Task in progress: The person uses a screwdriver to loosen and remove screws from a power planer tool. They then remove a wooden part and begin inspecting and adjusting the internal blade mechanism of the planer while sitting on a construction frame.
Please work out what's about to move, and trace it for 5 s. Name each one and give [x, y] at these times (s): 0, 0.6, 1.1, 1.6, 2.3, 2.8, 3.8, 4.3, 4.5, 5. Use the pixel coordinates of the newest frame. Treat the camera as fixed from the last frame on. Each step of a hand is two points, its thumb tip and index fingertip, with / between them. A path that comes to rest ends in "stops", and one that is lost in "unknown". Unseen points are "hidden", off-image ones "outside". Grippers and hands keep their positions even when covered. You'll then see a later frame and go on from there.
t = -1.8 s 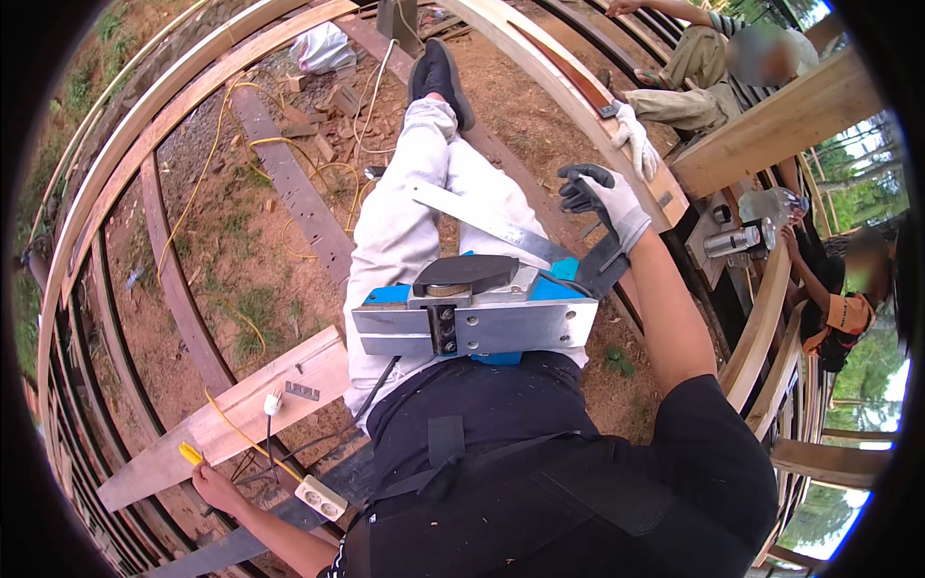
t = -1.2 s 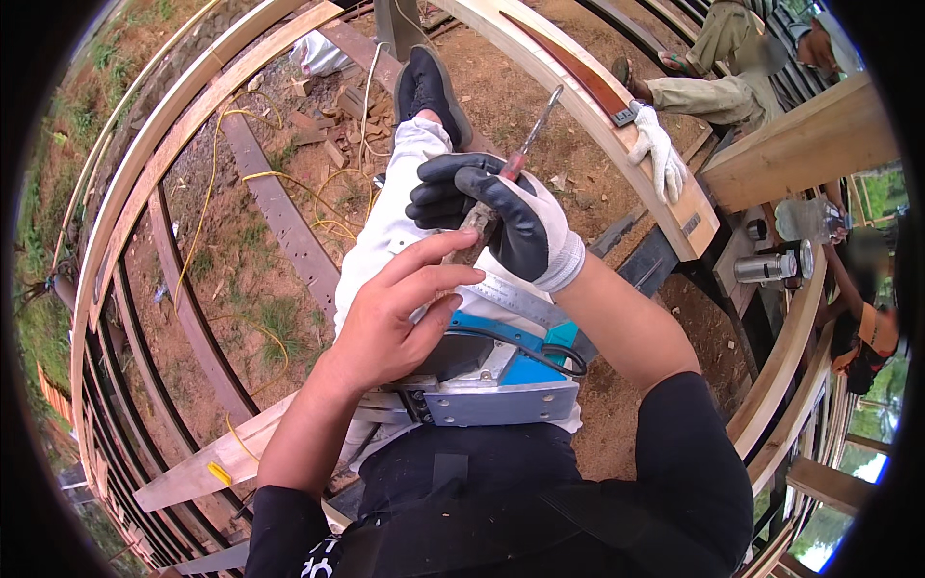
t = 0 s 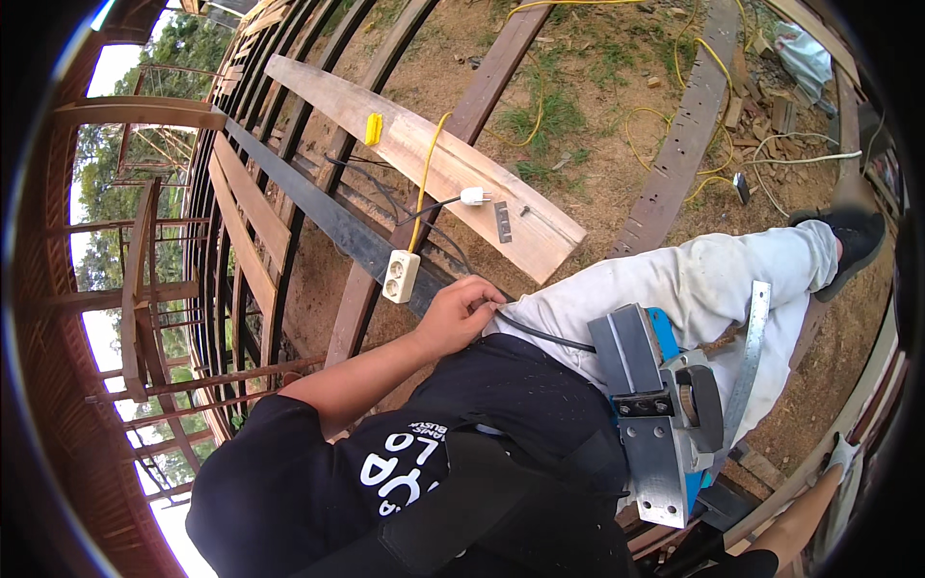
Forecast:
screwdriver with red collar: hidden [865, 406] [827, 469] [654, 461] [792, 446] [793, 370] [773, 373] [777, 394] [791, 434] [694, 540]
tapered wooden holder with planer blade: hidden hidden hidden [759, 145] [842, 307] [876, 300] [891, 309] [801, 255] [821, 307] [641, 193]
left hand: [496, 303]/[503, 298] [550, 157]/[558, 155] unknown
right hand: [844, 439]/[862, 443] [855, 397]/[858, 395] [790, 517]/[797, 447] [608, 496]/[684, 426] [741, 494]/[805, 453] [744, 460]/[806, 395] [729, 447]/[781, 411] [731, 443]/[780, 404] [750, 476]/[789, 433] [692, 527]/[692, 534]

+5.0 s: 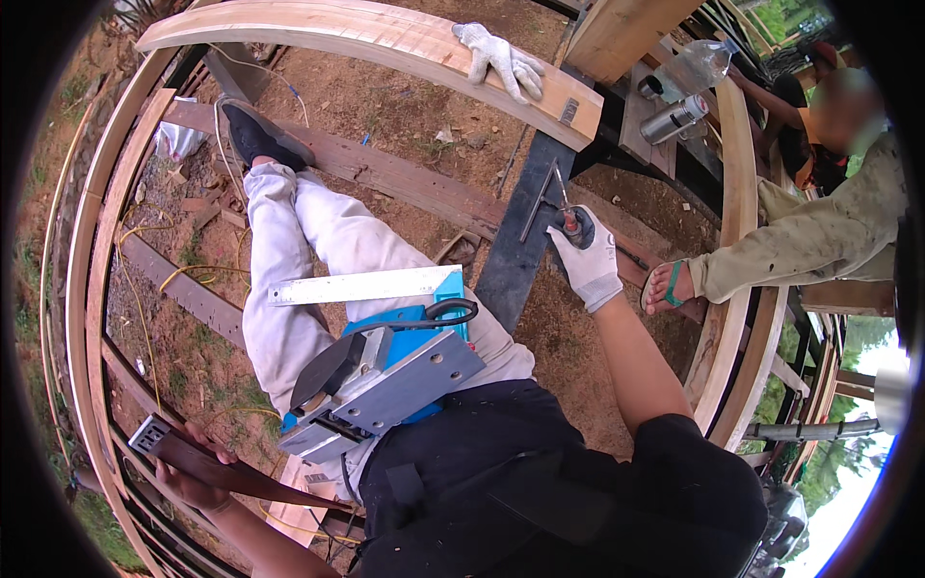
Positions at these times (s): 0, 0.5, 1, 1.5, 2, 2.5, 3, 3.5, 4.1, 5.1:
screwdriver with red collar: [568, 215] [408, 244] [395, 251] [487, 195] [414, 217] [357, 257] [355, 278] [358, 276] [355, 284] [366, 284]
tapered wooden holder with planer blade: [210, 465] [222, 459] [223, 407] [239, 392] [245, 355] [231, 388] [232, 393] [242, 386] [245, 384] [251, 384]
steel try square with turquoise handle: [379, 285] [379, 285] [359, 230] [462, 126] [386, 196] [315, 238] [301, 258] [300, 258] [292, 268] [292, 269]
left hand: [160, 461]/[177, 423] [175, 441]/[197, 422] [188, 373]/[213, 369] [211, 349]/[236, 353] [215, 315]/[234, 331] [200, 338]/[217, 350] [204, 349]/[217, 366] [212, 343]/[226, 358] [215, 342]/[230, 354] [222, 341]/[235, 351]
right hand: [548, 231]/[561, 221] [421, 266]/[418, 239] [410, 274]/[384, 236] [481, 201]/[466, 143] [362, 264]/[340, 181] [344, 325]/[290, 257] [339, 346]/[296, 277] [339, 351]/[293, 283] [339, 353]/[292, 284] [355, 348]/[306, 285]

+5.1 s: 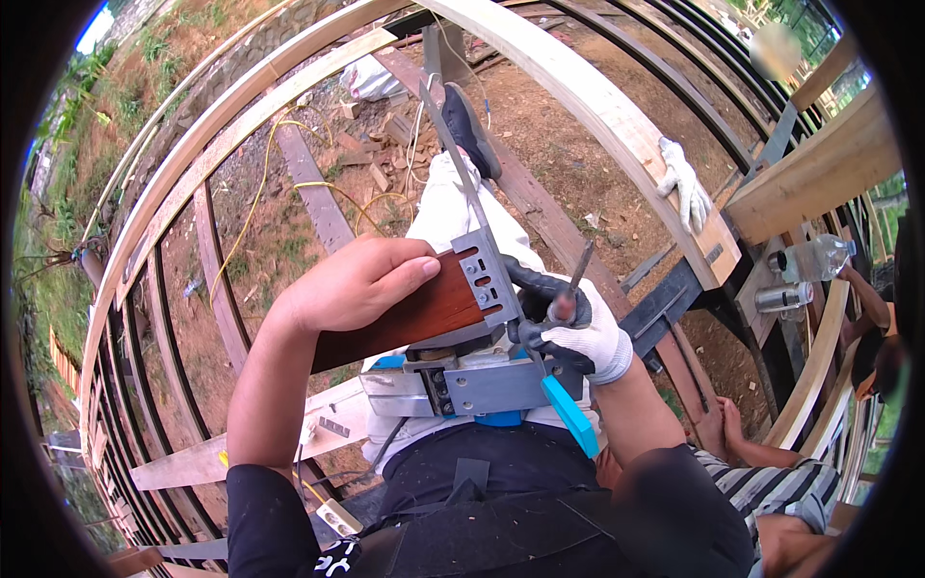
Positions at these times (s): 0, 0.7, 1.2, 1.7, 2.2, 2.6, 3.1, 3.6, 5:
screwdriver with red collar: [568, 301] [530, 291] [660, 254] [575, 262] [608, 260] [595, 175] [311, 353] [288, 350] [364, 374]
tapered wooden holder with planer blade: [422, 312] [372, 311] [306, 323] [297, 357] [306, 343] [259, 324] [230, 353] [240, 346] [250, 351]
steel try square with turquoise handle: [491, 253] [479, 252] [635, 243] [570, 235] [579, 240] stops
left hand: [434, 264]/[421, 278] [372, 260]/[374, 280] [293, 266]/[307, 273] [278, 303]/[296, 313] [286, 302]/[309, 302] [260, 303]/[252, 284] [217, 333]/[221, 300] [233, 337]/[230, 298] [270, 358]/[235, 316]
right hand: [537, 339]/[510, 272] [514, 328]/[503, 254] [632, 261]/[631, 228] [576, 270]/[584, 243] [597, 256]/[604, 250] [601, 245]/[598, 183] [388, 409]/[345, 349] [361, 407]/[314, 353] [420, 426]/[377, 366]

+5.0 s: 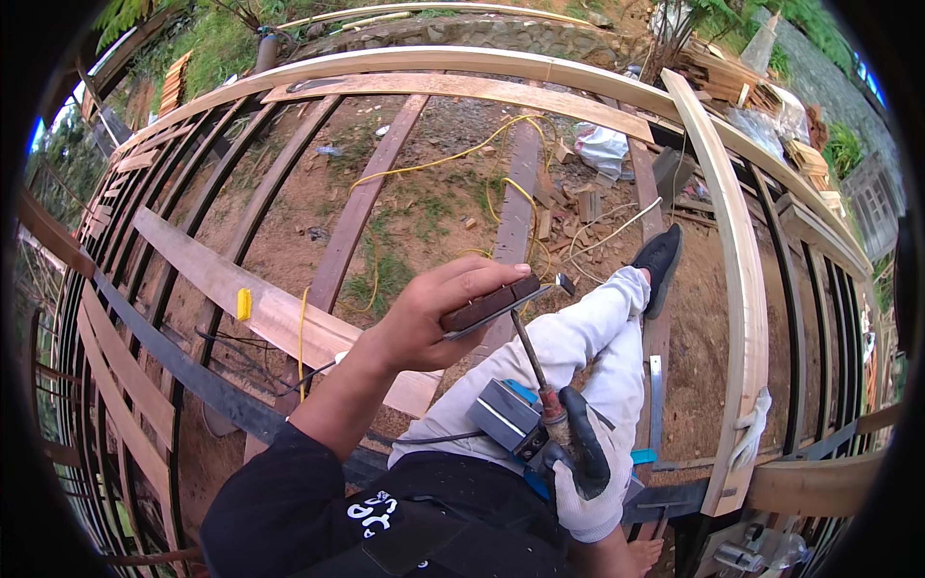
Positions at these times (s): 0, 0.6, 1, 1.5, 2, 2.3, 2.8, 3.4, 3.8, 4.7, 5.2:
screwdriver with red collar: [549, 399] [547, 407] [546, 381] [514, 391] [526, 376] [591, 409] [560, 389] [552, 388] [599, 403] [603, 413] [726, 546]
tapered wooden holder with planer blade: [491, 305] [503, 313] [488, 296] [452, 295] [489, 290] [483, 272] [501, 291] [472, 269] [462, 271] [511, 283] [483, 265]
left hand: [491, 323]/[524, 276] [499, 321]/[539, 282] [490, 312]/[519, 274] [462, 278]/[473, 246] [501, 287]/[504, 265] [502, 266]/[497, 235] [520, 288]/[516, 260] [491, 261]/[503, 235] [477, 266]/[491, 239] [534, 264]/[532, 243] [510, 245]/[517, 226]
right hand: [553, 465]/[569, 404] [576, 451]/[538, 415] [547, 439]/[569, 393] [526, 450]/[510, 421] [520, 436]/[539, 386] [600, 473]/[576, 428] [543, 455]/[569, 409] [536, 447]/[564, 399] [629, 447]/[600, 414] [597, 483]/[611, 423] [744, 570]/[721, 535]

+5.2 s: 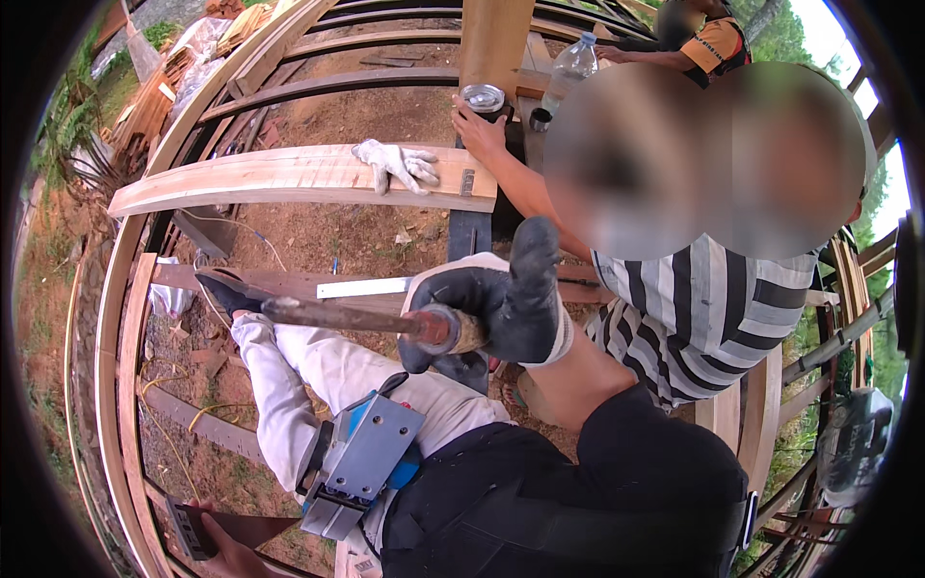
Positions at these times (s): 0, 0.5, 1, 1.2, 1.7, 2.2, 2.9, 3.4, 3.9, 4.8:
screwdriver with red collar: [419, 325] [271, 390] [277, 493] [277, 491] [279, 503] [301, 506] [294, 527] [299, 397] [291, 489] [290, 495]
tapered wooden holder with planer blade: [220, 530] [218, 511] [228, 505] [225, 501] [225, 504] [220, 507] [224, 521] [228, 540] [228, 514] [228, 507]
left hand: [200, 513]/[187, 502] [224, 500]/[210, 487] [241, 505]/[211, 484] [237, 502]/[214, 484] [235, 504]/[211, 488] [226, 506]/[197, 487] [232, 516]/[213, 499] [212, 529]/[197, 514] [243, 512]/[225, 491] [251, 517]/[224, 486]
right hand: [488, 257]/[408, 327] [342, 409]/[294, 359] [346, 498]/[294, 476] [346, 494]/[294, 476] [328, 507]/[294, 487] [361, 513]/[303, 494] [333, 509]/[307, 509] [374, 327]/[309, 448] [364, 486]/[302, 470] [352, 496]/[291, 482]

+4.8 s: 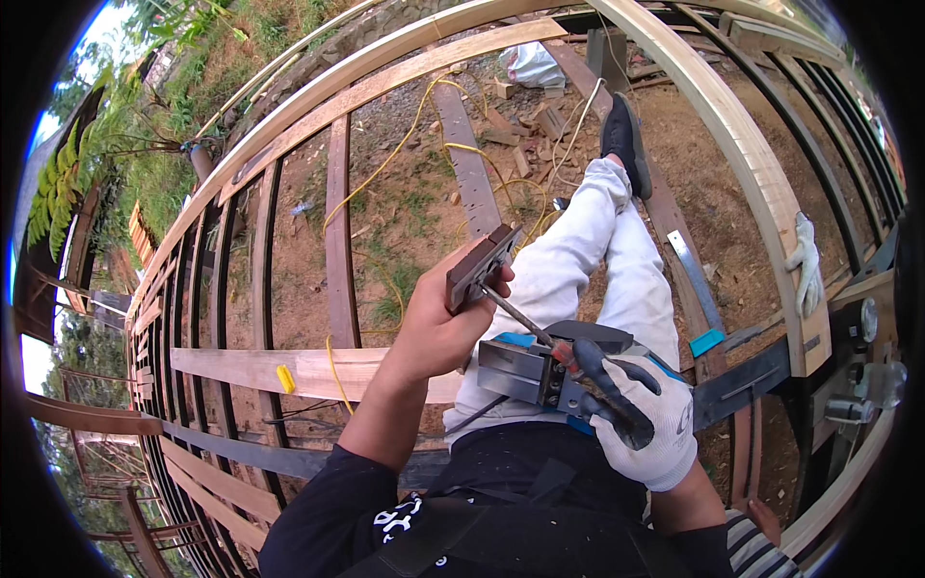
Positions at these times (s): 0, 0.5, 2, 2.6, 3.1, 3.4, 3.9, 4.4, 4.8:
screwdriver with red collar: [564, 354] [577, 383] [533, 430] [530, 400] [523, 413] [525, 387] [528, 423] [533, 414] [522, 390]
tapered wooden holder with planer blade: [481, 269] [503, 292] [442, 372] [459, 361] [449, 367] [446, 356] [454, 368] [450, 371] [436, 363]
left hand: [486, 304]/[508, 256] [491, 332]/[502, 248] [453, 411]/[468, 343] [465, 393]/[475, 338] [456, 405]/[474, 344] [454, 396]/[468, 338] [459, 414]/[482, 365] [454, 410]/[476, 366] [448, 394]/[461, 353]
right hand: [603, 425]/[594, 358] [596, 414]/[570, 360] [588, 466]/[560, 418] [584, 453]/[558, 396] [574, 448]/[540, 399] [580, 441]/[539, 395] [577, 471]/[546, 420] [586, 449]/[548, 414] [577, 435]/[538, 408]

